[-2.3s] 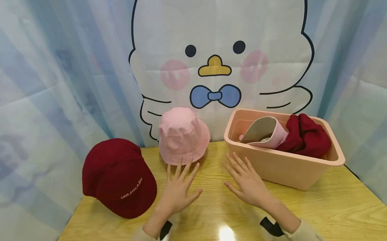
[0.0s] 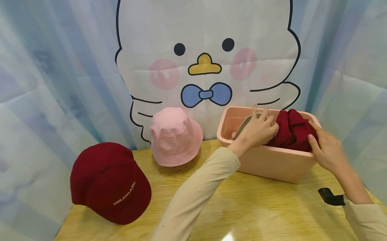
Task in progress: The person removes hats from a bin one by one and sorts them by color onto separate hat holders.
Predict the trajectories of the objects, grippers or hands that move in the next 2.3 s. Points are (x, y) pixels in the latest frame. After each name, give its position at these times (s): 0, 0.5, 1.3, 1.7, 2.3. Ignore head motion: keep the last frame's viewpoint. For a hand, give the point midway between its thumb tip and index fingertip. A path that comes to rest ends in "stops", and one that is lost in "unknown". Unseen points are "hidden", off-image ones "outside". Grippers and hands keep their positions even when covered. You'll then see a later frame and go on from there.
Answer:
pink bucket hat: (247, 127) (256, 132) (256, 132) (250, 124) (212, 102)
left hand: (274, 126) (254, 124) (253, 124) (242, 107) (192, 79)

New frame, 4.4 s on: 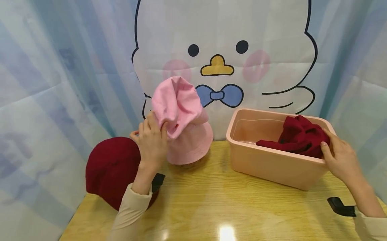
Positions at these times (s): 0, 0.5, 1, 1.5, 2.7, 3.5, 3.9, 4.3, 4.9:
pink bucket hat: (178, 107) (180, 120) (179, 117) (174, 112) (187, 124) (183, 128) stops
left hand: (162, 117) (175, 122) (166, 111) (164, 100) (192, 110) (163, 138) (161, 147) (162, 142) (160, 139)
right hand: (323, 135) (323, 135) (324, 135) (324, 135) (324, 135) (293, 134) (224, 145) (212, 141) (209, 133)

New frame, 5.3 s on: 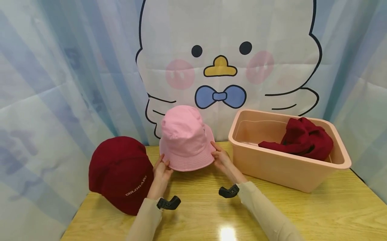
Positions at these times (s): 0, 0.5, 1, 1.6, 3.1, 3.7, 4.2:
left hand: (169, 155) (168, 154) (168, 160) (170, 166) (252, 130) (308, 143) (297, 145)
right hand: (212, 146) (212, 146) (214, 149) (219, 157) (339, 140) (332, 141) (331, 141)

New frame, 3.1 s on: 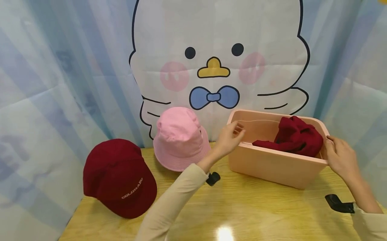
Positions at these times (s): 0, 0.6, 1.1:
left hand: (245, 129) (299, 141) (289, 143)

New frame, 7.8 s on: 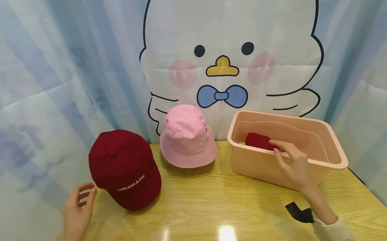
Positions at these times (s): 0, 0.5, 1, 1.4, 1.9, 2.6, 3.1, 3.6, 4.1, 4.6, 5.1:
left hand: (98, 185) (119, 195) (117, 193) (119, 201) (109, 200) (124, 164) (206, 142) (254, 131) (256, 134) (253, 142) (254, 142)
right hand: (271, 146) (176, 179) (158, 176) (158, 179) (183, 175) (264, 167) (315, 141) stops

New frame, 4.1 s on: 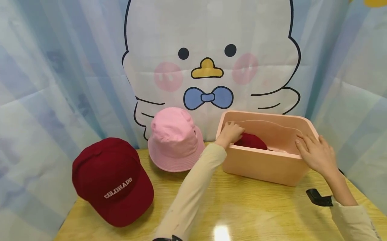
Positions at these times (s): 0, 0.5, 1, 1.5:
dark red Colorado cap: (252, 142) (251, 142) (251, 143) (244, 135)
left hand: (243, 133) (240, 142) (242, 141) (250, 122)

